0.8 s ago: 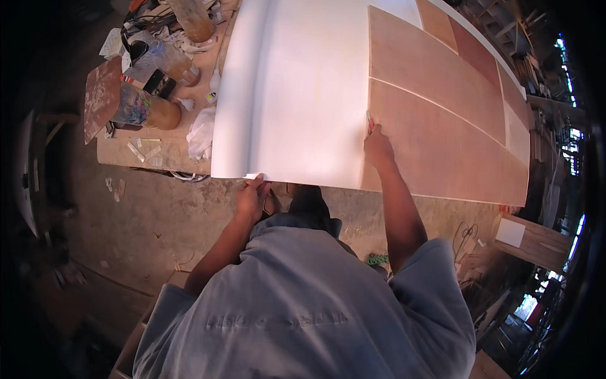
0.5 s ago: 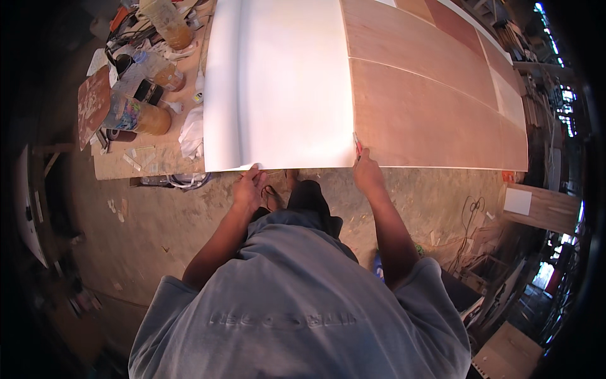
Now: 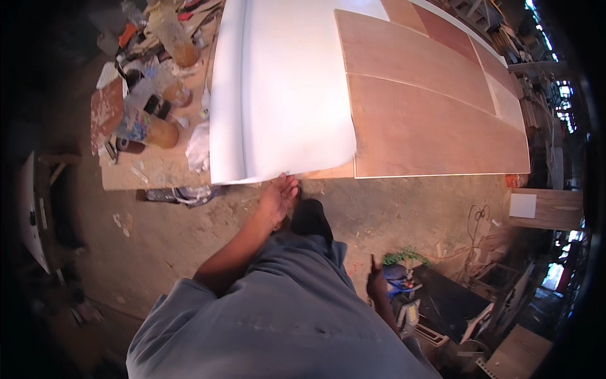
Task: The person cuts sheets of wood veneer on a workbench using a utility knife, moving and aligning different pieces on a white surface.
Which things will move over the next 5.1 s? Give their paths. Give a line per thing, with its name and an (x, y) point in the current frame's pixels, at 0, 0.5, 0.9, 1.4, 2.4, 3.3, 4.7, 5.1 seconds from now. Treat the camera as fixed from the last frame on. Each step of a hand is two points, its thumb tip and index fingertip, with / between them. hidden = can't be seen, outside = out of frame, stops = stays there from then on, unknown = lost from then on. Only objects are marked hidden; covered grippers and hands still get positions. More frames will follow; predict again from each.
red utility knife: (373, 263) (395, 228) (413, 227) (417, 186) (433, 166) (444, 113) (464, 128) (464, 128)
large white laminate sheet with rolled end: (286, 90) (285, 58) (272, 46) (274, 55) (340, 19) stops
left hand: (281, 174)/(285, 176) (279, 154)/(279, 152) (253, 157)/(251, 154) (284, 173)/(290, 178) (416, 161)/(418, 175) (438, 121)/(432, 112) (504, 168)/(506, 161) (506, 171)/(509, 163)
right hand: (369, 272)/(373, 261) (390, 236)/(390, 238) (408, 233)/(407, 236) (415, 197)/(406, 197) (423, 172)/(420, 173) (492, 190)/(484, 189) (513, 167)/(513, 161) (514, 169)/(514, 164)

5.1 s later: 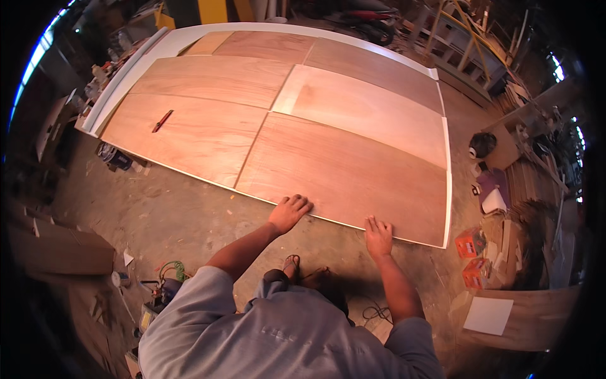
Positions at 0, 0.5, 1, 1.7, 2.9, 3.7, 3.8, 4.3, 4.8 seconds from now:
plywood panel with one white face: (346, 175) (354, 180) (350, 184) (357, 209) (357, 179) (328, 188) (328, 187) (322, 175) hidden
left hand: (300, 215)/(310, 202) (243, 188)/(247, 197) (272, 205)/(274, 214) (299, 236)/(308, 236) (336, 236)/(334, 231) (337, 234)/(337, 242) (336, 235)/(336, 243) (239, 245)/(243, 250) (161, 258)/(161, 258)
right hand: (367, 230)/(368, 219) (435, 219)/(443, 215) (389, 157)/(395, 151) (396, 192)/(403, 182) (424, 163)/(415, 151) (378, 153)/(381, 144) (369, 156)/(370, 146) (319, 202)/(328, 190) (148, 212)/(151, 206)

